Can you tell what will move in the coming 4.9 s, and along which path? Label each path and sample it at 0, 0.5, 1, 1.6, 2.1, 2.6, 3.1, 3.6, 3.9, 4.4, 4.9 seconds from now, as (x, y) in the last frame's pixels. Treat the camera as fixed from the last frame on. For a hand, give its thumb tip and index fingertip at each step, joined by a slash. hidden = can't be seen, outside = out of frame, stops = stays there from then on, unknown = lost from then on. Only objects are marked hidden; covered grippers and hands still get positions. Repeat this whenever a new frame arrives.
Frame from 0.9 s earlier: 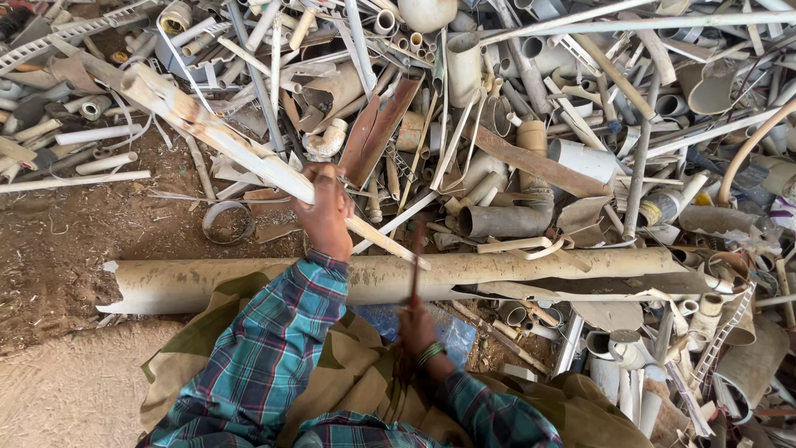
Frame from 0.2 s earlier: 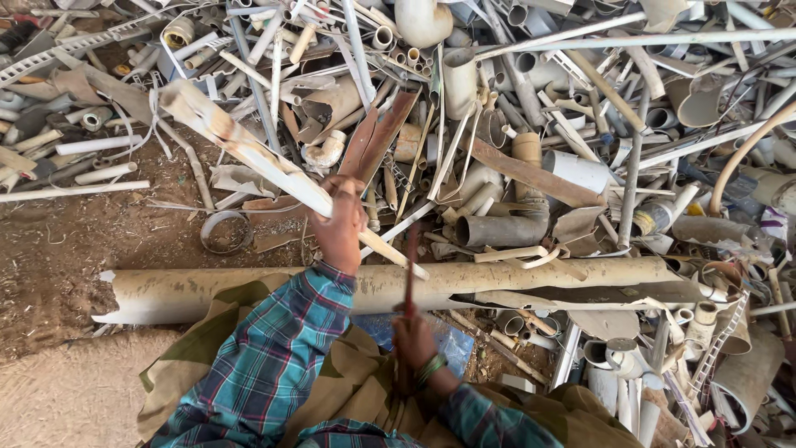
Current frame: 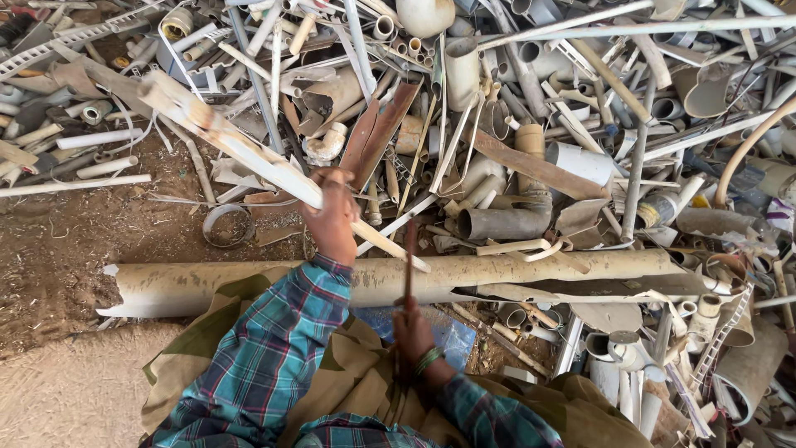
stained white plastic pipe: (274, 169) (277, 174) (301, 170) (282, 178) (308, 194) (315, 213) (319, 215) (315, 200) (293, 192) (295, 195) (301, 190)
long red metal blade: (408, 274) (415, 281) (422, 281) (410, 277) (413, 270) (423, 269) (414, 261) (414, 266) (413, 270) (436, 278) (437, 273)
left hand: (339, 174)/(346, 180) (346, 178)/(353, 186) (372, 189)/(377, 190) (344, 179)/(342, 181) (379, 200)/(383, 206) (393, 215)/(396, 218) (400, 216)/(403, 224) (378, 203)/(386, 211) (349, 189)/(358, 198) (348, 193)/(356, 200) (359, 191)/(364, 198)
right hand: (398, 314)/(400, 308) (403, 312)/(404, 306) (404, 309)/(406, 303) (400, 314)/(403, 305) (404, 302)/(405, 287) (413, 297)/(412, 291) (410, 304)/(409, 301) (404, 310)/(408, 301) (406, 309)/(408, 300) (419, 303)/(422, 301) (419, 300)/(423, 298)

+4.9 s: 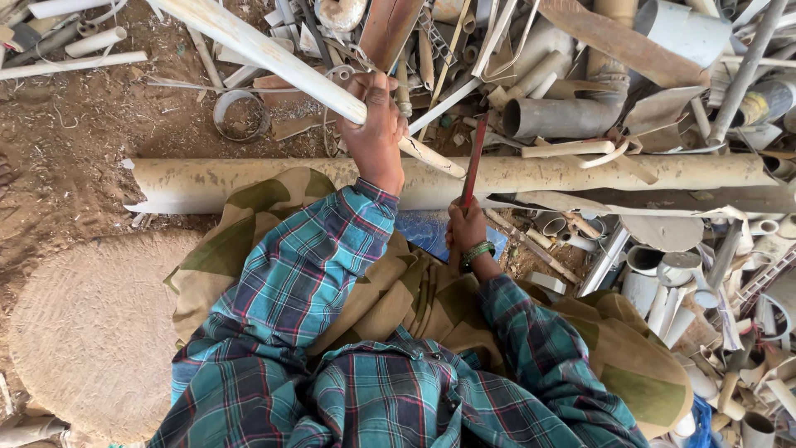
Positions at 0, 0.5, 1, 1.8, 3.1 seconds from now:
stained white plastic pipe: (305, 78) (323, 82) (323, 79) (342, 78) (356, 85)
long red metal blade: (471, 177) (464, 171) (458, 163) (472, 180) (482, 160)
left hand: (380, 78)/(387, 87) (397, 81)/(401, 89) (391, 80)/(393, 89) (400, 76)/(406, 87) (411, 86)/(412, 90)
right hand: (449, 206)/(454, 204) (448, 206)/(450, 204) (446, 209)/(448, 204) (455, 206)/(457, 204) (465, 192)/(471, 191)

